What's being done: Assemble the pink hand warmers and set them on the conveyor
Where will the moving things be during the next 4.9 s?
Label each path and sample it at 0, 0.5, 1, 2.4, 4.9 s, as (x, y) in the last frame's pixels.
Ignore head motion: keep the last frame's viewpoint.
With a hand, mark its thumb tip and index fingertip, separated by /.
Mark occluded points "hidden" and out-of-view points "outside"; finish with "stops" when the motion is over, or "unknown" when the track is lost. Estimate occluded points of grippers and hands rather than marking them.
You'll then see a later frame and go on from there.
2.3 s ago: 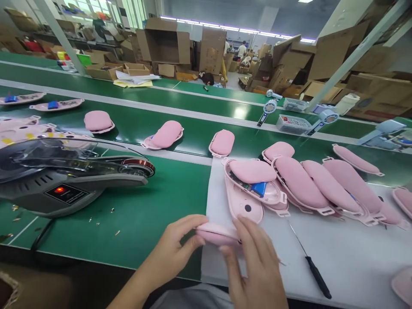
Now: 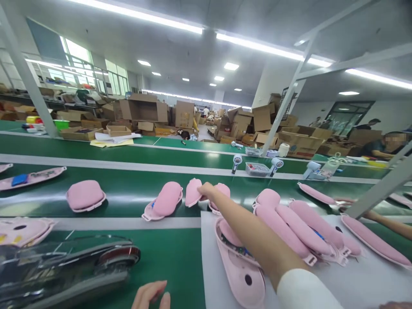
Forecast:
pink hand warmer: (194, 192) (246, 205) stops
pink hand warmer: (220, 194) (224, 197) (190, 298) outside outside
right hand: (196, 182)/(200, 181) (214, 184)/(218, 182) outside/(176, 279) outside outside

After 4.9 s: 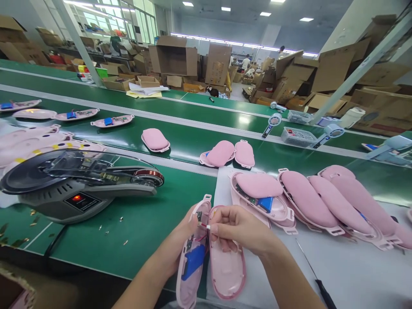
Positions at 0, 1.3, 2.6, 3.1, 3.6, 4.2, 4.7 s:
pink hand warmer: (209, 251) (215, 257) (208, 253) (209, 249) (207, 245) (206, 243) (206, 242)
black-handled screwdriver: (319, 282) (319, 282) hidden (233, 250) (225, 243) (221, 248) (217, 253)
left hand: (196, 214)/(210, 205) (192, 217)/(210, 204) (189, 205)/(210, 210) (192, 201)/(217, 214) (191, 201)/(216, 215) (191, 201)/(212, 222) (193, 204)/(215, 222)

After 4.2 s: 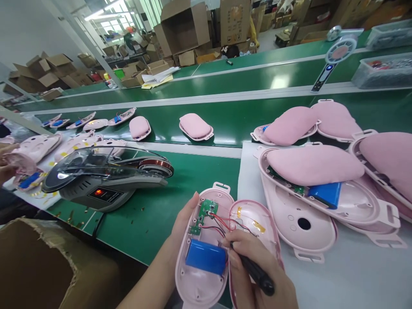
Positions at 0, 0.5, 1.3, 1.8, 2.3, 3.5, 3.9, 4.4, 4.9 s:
pink hand warmer: (224, 247) (224, 245) (227, 247) (231, 258) (219, 247) (217, 233) (211, 236) (215, 233) (211, 230)
black-handled screwdriver: (243, 259) (238, 265) (327, 283) (384, 295) (375, 290) stops
left hand: (202, 193)/(232, 217) (205, 196)/(236, 218) (204, 194)/(234, 204) (207, 204)/(231, 212) (207, 222)/(203, 192) (209, 213)/(200, 172) (187, 200)/(211, 179) (203, 205)/(210, 182) (196, 212)/(194, 187)
right hand: (237, 254)/(234, 246) (227, 259)/(224, 252) unknown

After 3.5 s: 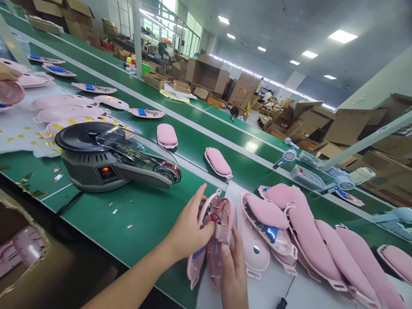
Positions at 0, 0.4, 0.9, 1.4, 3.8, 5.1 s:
pink hand warmer: (211, 238) (209, 239) (208, 239) (204, 237) (231, 265) (201, 251)
left hand: (213, 220)/(212, 190) (209, 205)/(213, 197) (212, 213)/(213, 199) (193, 219)/(196, 199) outside/(235, 251) (188, 251)/(197, 241)
right hand: (227, 244)/(227, 226) (219, 239)/(219, 221) (222, 235)/(222, 222) (213, 237)/(215, 223) (264, 234)/(245, 224) (218, 272)/(220, 254)

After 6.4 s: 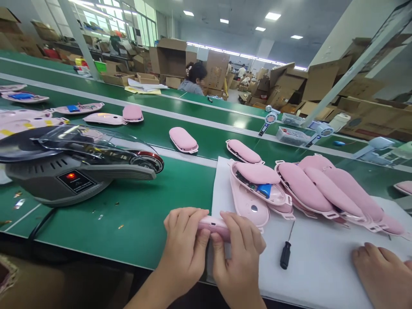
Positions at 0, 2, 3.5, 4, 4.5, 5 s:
pink hand warmer: (214, 227) (257, 144) stops
pink hand warmer: (183, 140) (192, 142) (196, 228) (198, 233) (198, 234) (196, 231)
black-handled screwdriver: (287, 245) hidden (289, 244) (250, 236) (281, 242) (257, 235)
left hand: (200, 231)/(208, 218) (193, 168)/(197, 173) (185, 186)/(204, 189) (187, 184)/(211, 193) (188, 184)/(212, 191) (185, 186)/(209, 192)
right hand: (221, 234)/(221, 218) (193, 137)/(197, 135) (287, 254)/(281, 245) (248, 234)/(246, 228) (274, 242)/(269, 234) (247, 238)/(238, 222)

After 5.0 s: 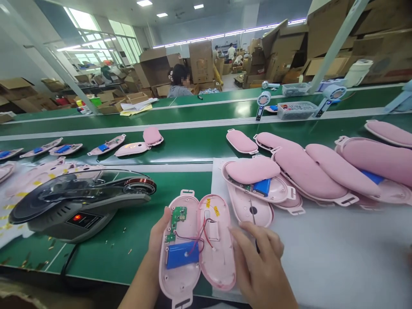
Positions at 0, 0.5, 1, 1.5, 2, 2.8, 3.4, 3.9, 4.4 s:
pink hand warmer: (198, 245) (193, 250) (188, 256) (187, 260) (185, 261) (185, 264) (191, 256) (192, 256) (191, 261)
black-handled screwdriver: (257, 243) (248, 225) stops
left hand: (173, 206)/(200, 206) (178, 208)/(203, 214) (177, 212)/(194, 223) (176, 219)/(188, 207) (174, 222)/(185, 209) (170, 220)/(188, 206) (169, 225)/(191, 205) (167, 214)/(194, 201) (164, 223)/(187, 206)
right hand: (244, 249)/(231, 235) (228, 243)/(206, 247) (199, 227)/(196, 235) (194, 227)/(196, 235) (188, 227)/(193, 225) (181, 229)/(194, 237) (187, 229)/(194, 238) (187, 225)/(191, 234) (190, 232)/(189, 239)

